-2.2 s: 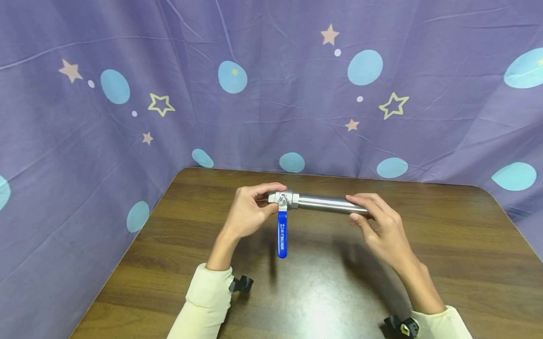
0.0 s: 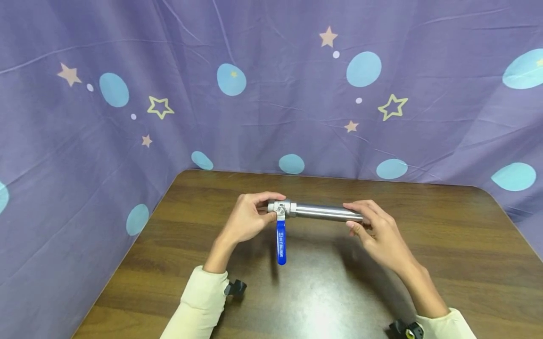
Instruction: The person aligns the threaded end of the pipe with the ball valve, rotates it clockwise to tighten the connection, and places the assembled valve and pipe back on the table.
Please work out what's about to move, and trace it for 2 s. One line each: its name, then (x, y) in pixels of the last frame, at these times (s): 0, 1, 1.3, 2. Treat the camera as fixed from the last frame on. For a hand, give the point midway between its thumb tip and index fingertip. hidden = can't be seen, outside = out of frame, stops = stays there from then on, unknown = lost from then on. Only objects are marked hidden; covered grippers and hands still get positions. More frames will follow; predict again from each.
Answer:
ball valve with blue handle: (282, 211) (284, 220) (284, 221) (283, 228)
steel pipe: (331, 214) (329, 222) (328, 223) (324, 232)
left hand: (275, 208) (277, 216) (278, 217) (277, 223)
right hand: (339, 214) (337, 223) (335, 224) (332, 233)

